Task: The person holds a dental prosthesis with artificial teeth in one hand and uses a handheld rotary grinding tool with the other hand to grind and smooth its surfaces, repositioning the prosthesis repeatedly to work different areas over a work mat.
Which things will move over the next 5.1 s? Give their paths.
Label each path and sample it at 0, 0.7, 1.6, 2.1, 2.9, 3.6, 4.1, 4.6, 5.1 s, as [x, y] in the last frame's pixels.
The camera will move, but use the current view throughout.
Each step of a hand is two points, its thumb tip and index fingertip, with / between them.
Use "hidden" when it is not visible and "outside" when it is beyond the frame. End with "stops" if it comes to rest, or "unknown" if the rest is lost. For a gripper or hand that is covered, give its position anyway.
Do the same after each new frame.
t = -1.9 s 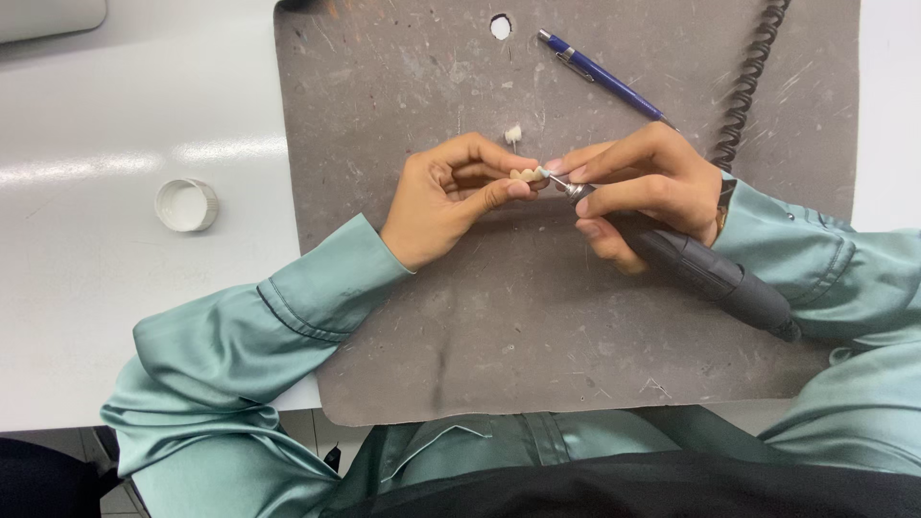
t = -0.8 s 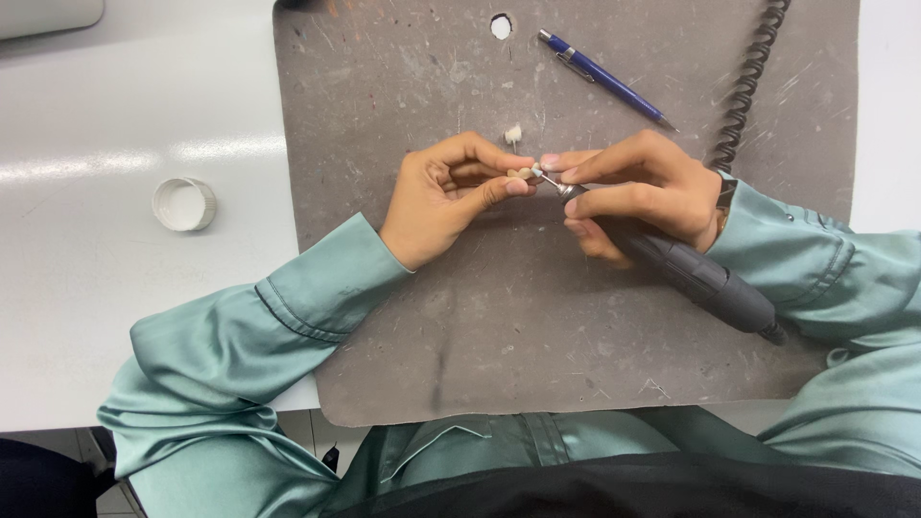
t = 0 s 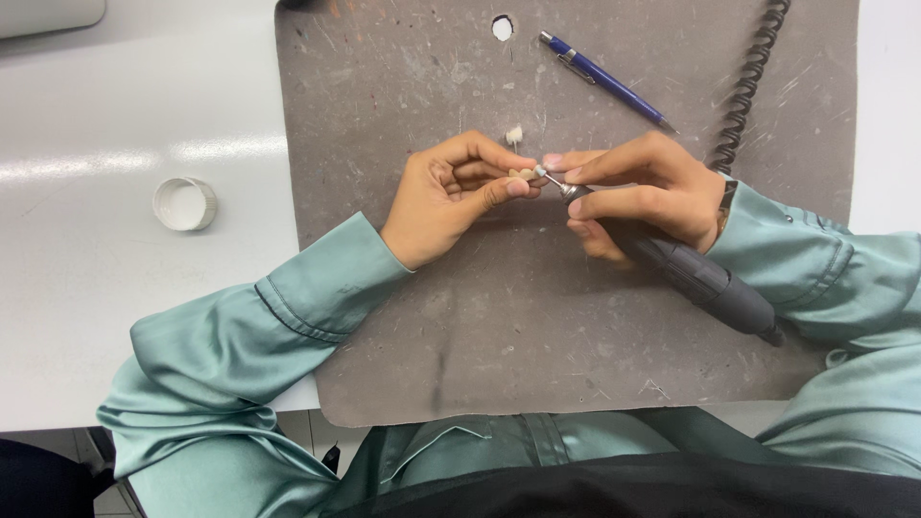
left hand: [516, 188]/[522, 170] [514, 189]/[517, 172] [515, 188]/[518, 171] [516, 189]/[520, 172] [510, 168]/[525, 154] [516, 178]/[537, 174] [517, 180]/[537, 174] [518, 189]/[501, 174] [521, 196]/[502, 182]
right hand: [578, 223]/[575, 204] [585, 228]/[569, 207] [586, 225]/[580, 205] [583, 226]/[573, 207] [580, 219]/[592, 195] [580, 226]/[585, 206] [582, 230]/[583, 208] [582, 219]/[592, 202] [578, 217]/[589, 200]

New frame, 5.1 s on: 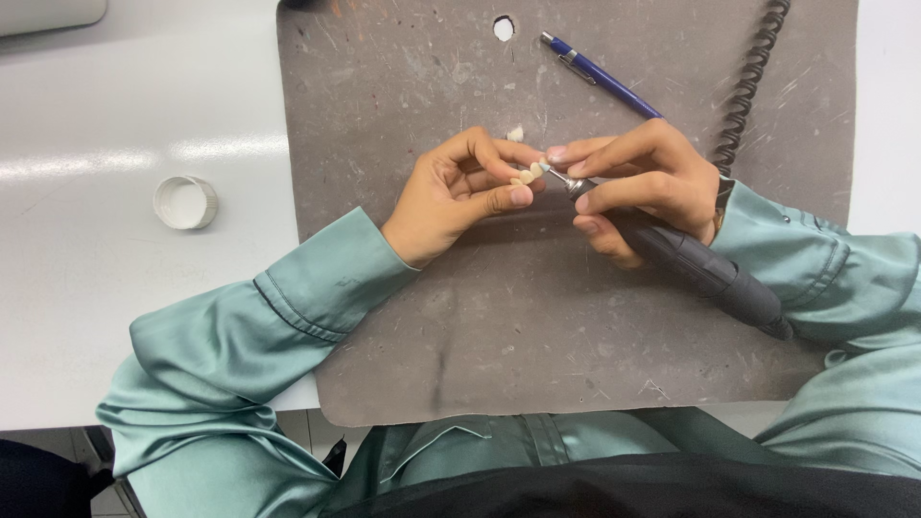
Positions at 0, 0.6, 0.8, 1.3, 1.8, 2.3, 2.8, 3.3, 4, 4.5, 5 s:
dark gray rotary grinding tool: [679, 255] [682, 255] [677, 258] [669, 259] [672, 259] [669, 265] [669, 259] [666, 265] [665, 268] [659, 271] [671, 258]
right hand: [579, 217]/[589, 200] [574, 216]/[587, 198] [576, 229]/[585, 208] [571, 226]/[576, 210] [574, 226]/[581, 208] [572, 238]/[578, 217] [569, 234]/[574, 213] [569, 248]/[572, 225] [569, 247]/[568, 229] [573, 248]/[566, 234] [574, 232]/[583, 208]

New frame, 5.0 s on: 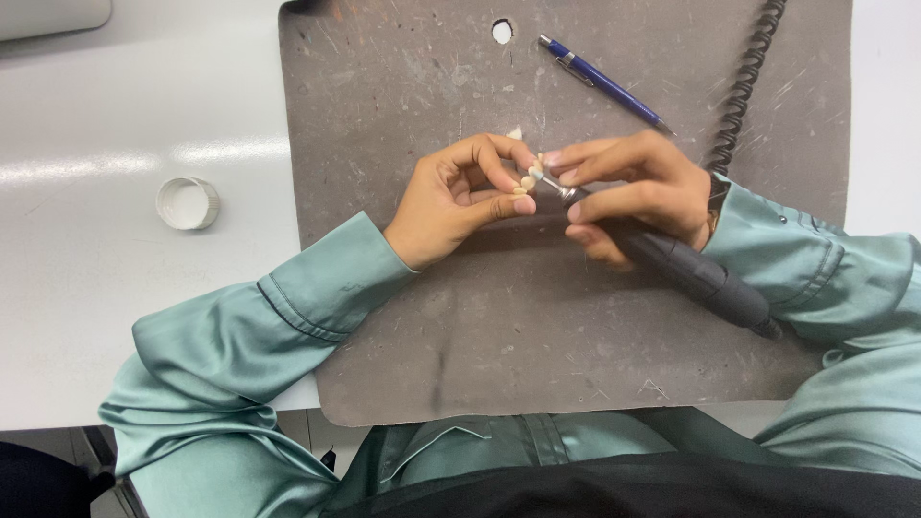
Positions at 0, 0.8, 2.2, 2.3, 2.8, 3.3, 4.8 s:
ivory dental bridge: [531, 177] [540, 179] [526, 164] [525, 164] [529, 167] [526, 179] [540, 160]
dark gray rotary grinding tool: [668, 258] [675, 158] [661, 169] [664, 164] [673, 144] [673, 150] [677, 133]
left hand: [523, 208]/[502, 193] [531, 203]/[524, 182] [514, 174]/[514, 170] [513, 178]/[498, 156] [513, 187]/[508, 161] [524, 193]/[512, 172] [520, 187]/[523, 162]
right hand: [571, 233]/[580, 209] [565, 160]/[580, 127] [551, 179]/[570, 131] [555, 178]/[570, 131] [566, 158]/[578, 112] [563, 174]/[573, 124] [578, 145]/[580, 99]

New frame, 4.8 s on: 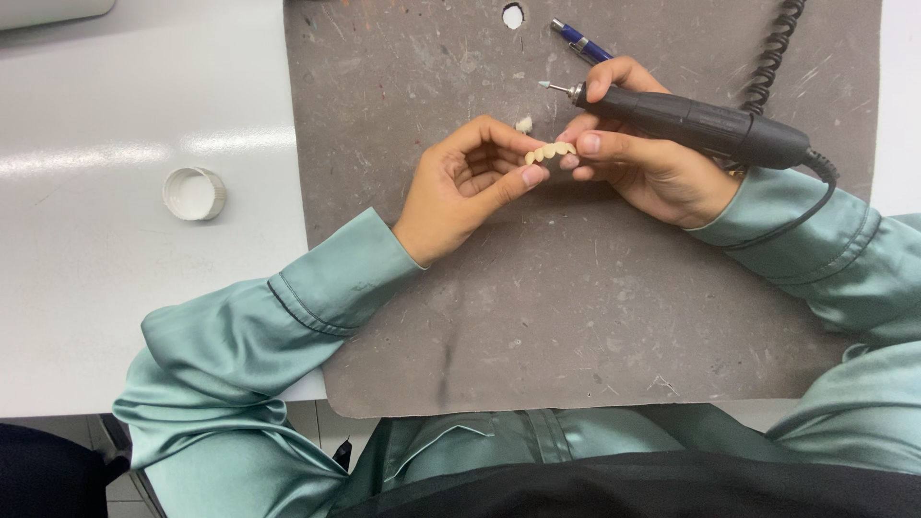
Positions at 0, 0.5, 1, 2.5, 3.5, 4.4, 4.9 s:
dark gray rotary grinding tool: [692, 124] [688, 121] [688, 126] [702, 194] [713, 228] stops
right hand: [589, 135]/[591, 88] [584, 145]/[591, 91] [582, 152]/[591, 100] [622, 168]/[591, 139] [604, 193]/[612, 172] stops

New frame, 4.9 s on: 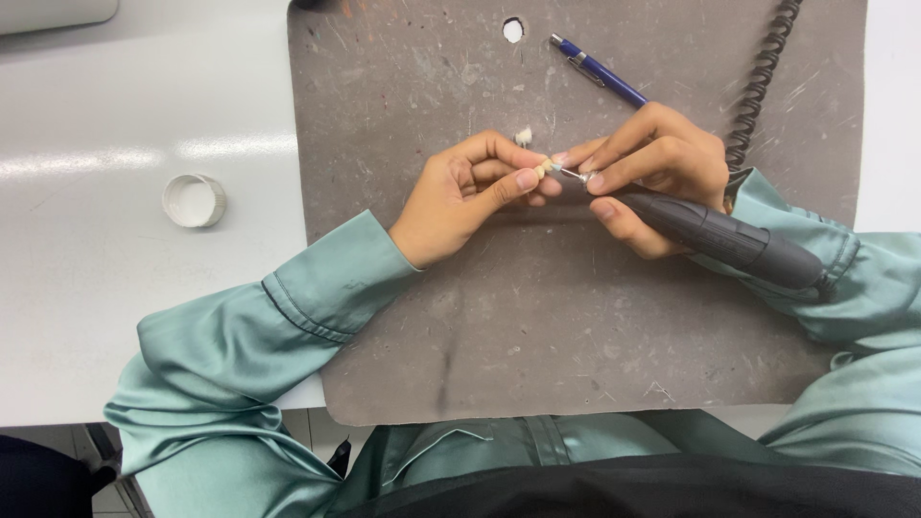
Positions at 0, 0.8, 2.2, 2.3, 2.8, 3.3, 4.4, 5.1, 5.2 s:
dark gray rotary grinding tool: [705, 230] [699, 231] [689, 243] [690, 242] [711, 212] [707, 213] [699, 224] stops
right hand: [598, 199]/[605, 179] [594, 201]/[599, 182] [585, 210]/[588, 192] [581, 212]/[587, 193] [606, 185]/[608, 169] [600, 191]/[599, 176] [592, 196]/[599, 176] stops

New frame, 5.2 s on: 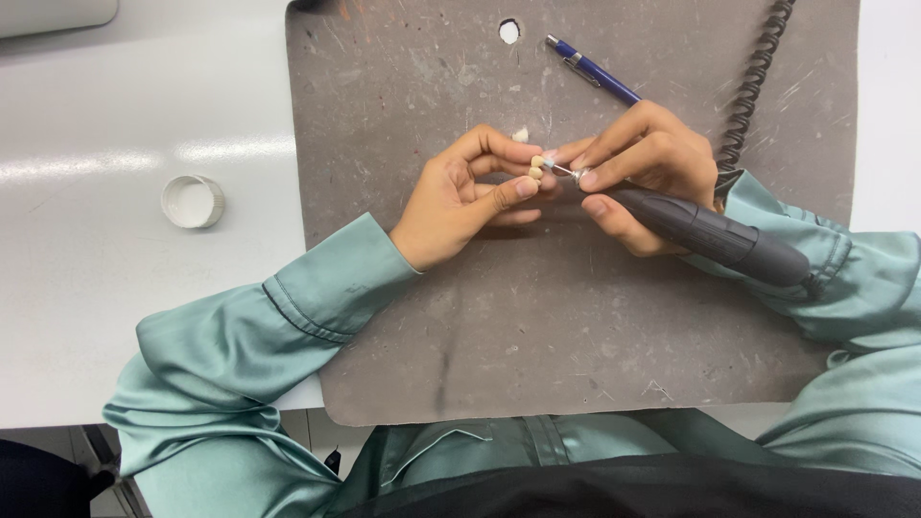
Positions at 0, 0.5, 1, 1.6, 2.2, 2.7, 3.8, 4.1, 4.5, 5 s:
left hand: [525, 186]/[531, 159] [525, 186]/[531, 162] [526, 187]/[532, 163] [526, 186]/[531, 162] [528, 186]/[531, 163] [529, 189]/[530, 164] [519, 177]/[528, 159] [518, 171]/[532, 159] stops

